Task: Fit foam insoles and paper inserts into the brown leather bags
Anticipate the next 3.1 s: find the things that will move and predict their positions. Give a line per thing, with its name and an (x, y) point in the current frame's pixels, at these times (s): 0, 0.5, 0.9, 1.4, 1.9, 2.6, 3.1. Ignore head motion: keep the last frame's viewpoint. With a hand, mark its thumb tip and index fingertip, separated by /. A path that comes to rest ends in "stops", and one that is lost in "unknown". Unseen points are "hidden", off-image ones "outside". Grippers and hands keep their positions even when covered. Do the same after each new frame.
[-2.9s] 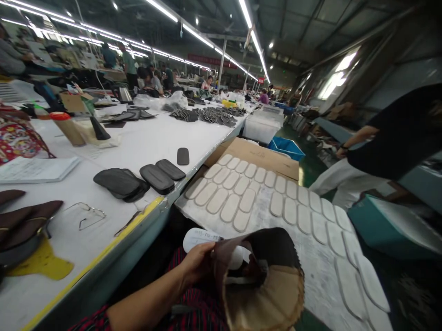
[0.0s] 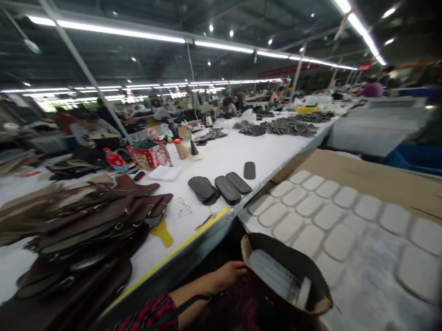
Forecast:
wire-rimmed eyeglasses: (183, 208) (183, 208) (182, 202) (237, 243) (270, 246) (292, 292) (296, 293)
left hand: (242, 266)/(244, 268) (182, 203)/(183, 202) (174, 195)/(175, 193) (209, 215)/(213, 214) (256, 220)/(257, 223) (267, 258)/(252, 258) (264, 232)/(264, 241)

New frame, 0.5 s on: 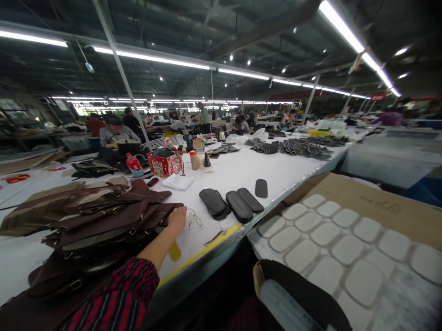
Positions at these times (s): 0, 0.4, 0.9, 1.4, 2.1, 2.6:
wire-rimmed eyeglasses: (193, 220) (195, 213) (257, 268) (295, 278) outside outside
left hand: (198, 216)/(198, 214) (191, 206)/(192, 204) (235, 233)/(237, 232) (285, 246)/(285, 250) (298, 291)/(278, 288) (295, 261)/(295, 271)

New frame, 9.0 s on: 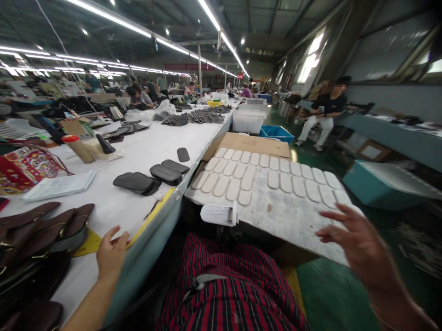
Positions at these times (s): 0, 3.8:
left hand: (129, 231)/(121, 226) (202, 238)/(198, 237)
right hand: (327, 226)/(329, 207) (223, 244)/(223, 247)

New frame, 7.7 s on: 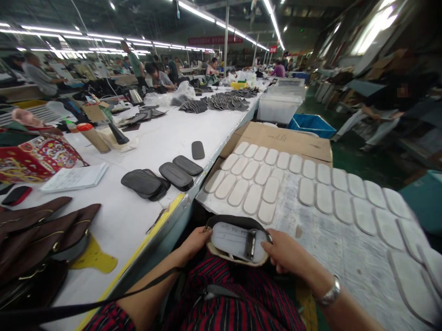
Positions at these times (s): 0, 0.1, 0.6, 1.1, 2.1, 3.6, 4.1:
brown leather bag: (238, 243) (238, 242) (241, 244) (248, 257) (244, 255) (244, 264) (241, 263)
left hand: (214, 231)/(215, 238) (214, 229)/(216, 236) (216, 225)/(212, 236) (215, 248)/(212, 258) (229, 238)/(226, 245) (211, 242)/(208, 250) (220, 236)/(220, 240)
right hand: (264, 244)/(263, 244) (262, 239)/(262, 243) (270, 245)/(268, 236) (280, 245)/(274, 237) (266, 238)/(270, 248) (268, 266)/(273, 270) (269, 254)/(269, 261)

